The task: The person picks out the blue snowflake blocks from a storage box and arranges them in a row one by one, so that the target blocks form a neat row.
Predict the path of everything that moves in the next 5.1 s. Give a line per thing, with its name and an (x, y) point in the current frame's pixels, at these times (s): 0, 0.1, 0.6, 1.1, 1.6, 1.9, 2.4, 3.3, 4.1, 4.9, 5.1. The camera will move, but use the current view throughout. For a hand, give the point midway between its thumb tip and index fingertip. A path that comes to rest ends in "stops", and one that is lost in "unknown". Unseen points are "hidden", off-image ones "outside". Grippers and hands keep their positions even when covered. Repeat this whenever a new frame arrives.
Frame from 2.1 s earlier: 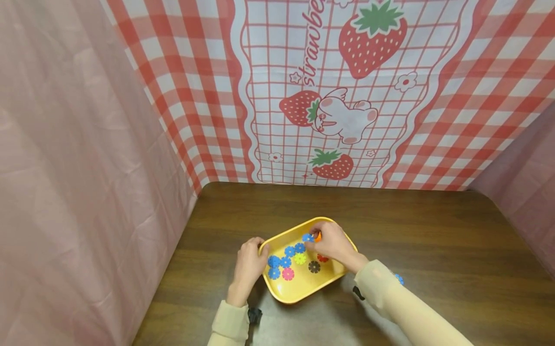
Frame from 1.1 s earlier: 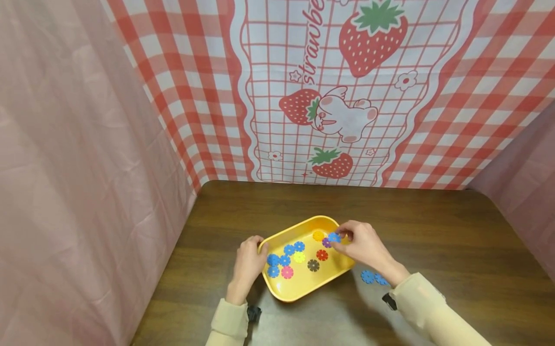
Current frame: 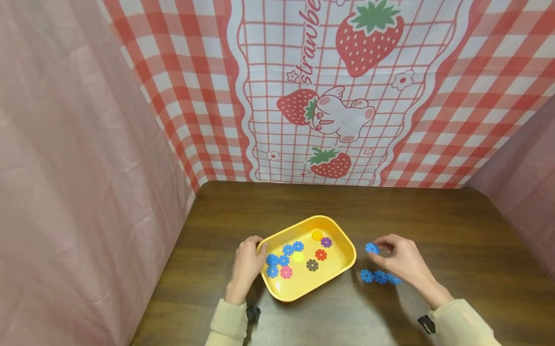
blue snowflake block: (372, 248) (375, 250) (390, 257) (400, 266) (405, 271) (407, 275) stops
right hand: (375, 249) (378, 250) (394, 257) (404, 266) (409, 272) (411, 275) (410, 276) (410, 267) (396, 252) (377, 241) (370, 239)

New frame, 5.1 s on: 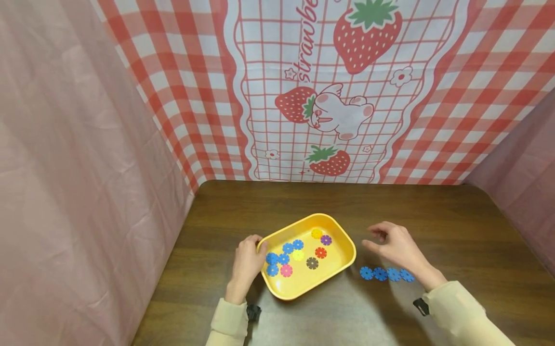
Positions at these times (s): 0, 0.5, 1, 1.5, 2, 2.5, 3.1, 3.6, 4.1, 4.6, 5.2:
right hand: (370, 236) (354, 233) (338, 232) (323, 233) (312, 237) (306, 240) stops

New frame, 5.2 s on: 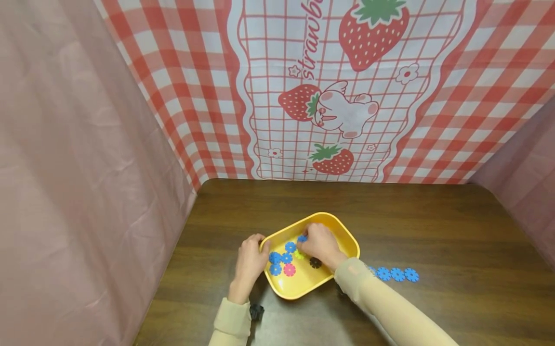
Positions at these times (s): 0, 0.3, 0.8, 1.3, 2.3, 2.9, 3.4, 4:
blue snowflake block: (303, 239) (304, 239) (311, 236) (322, 237) (359, 240) (387, 244) (408, 252) (419, 262)
right hand: (306, 241) (308, 240) (314, 237) (324, 237) (362, 240) (389, 244) (409, 252) (421, 262)

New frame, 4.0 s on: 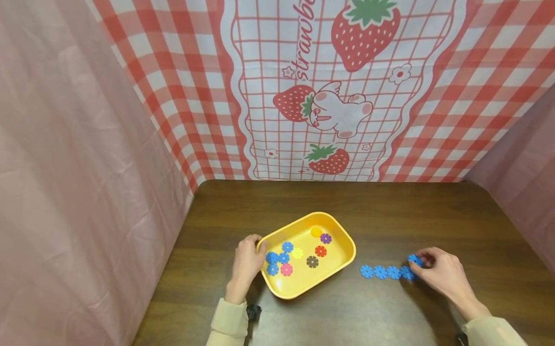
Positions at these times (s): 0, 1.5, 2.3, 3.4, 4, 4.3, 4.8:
blue snowflake block: (415, 259) (421, 272) hidden hidden hidden (420, 273) (420, 273)
right hand: (416, 260) (422, 269) (411, 257) (374, 238) (341, 231) (324, 232) (306, 237)

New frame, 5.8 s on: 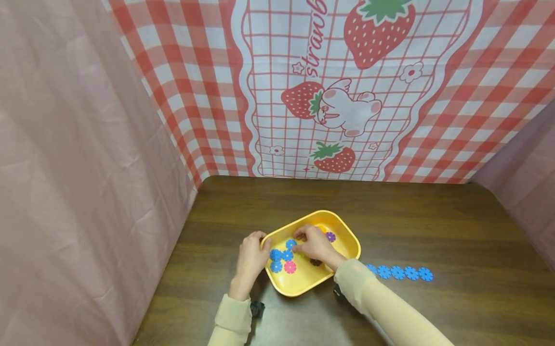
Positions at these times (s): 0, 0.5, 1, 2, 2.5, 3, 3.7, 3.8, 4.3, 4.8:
blue snowflake block: (290, 244) (291, 245) (291, 244) (297, 239) (314, 240) (334, 238) (364, 239) (368, 239) (396, 243) (416, 253)
right hand: (297, 243) (296, 244) (297, 245) (302, 241) (319, 242) (340, 240) (369, 240) (372, 241) (399, 245) (420, 256)

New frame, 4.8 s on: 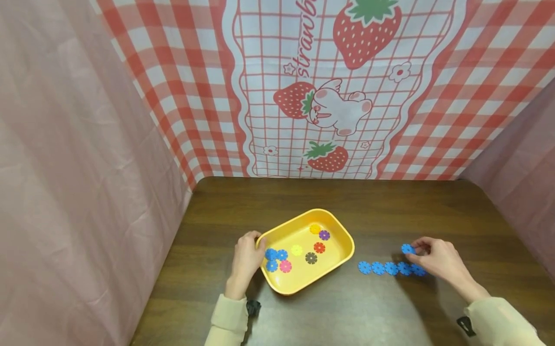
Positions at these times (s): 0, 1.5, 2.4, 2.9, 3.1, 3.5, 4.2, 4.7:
blue snowflake block: (408, 249) (432, 268) stops
right hand: (412, 251) (435, 268) (404, 247) (369, 238) (355, 234) (331, 235) (305, 242) (289, 247)

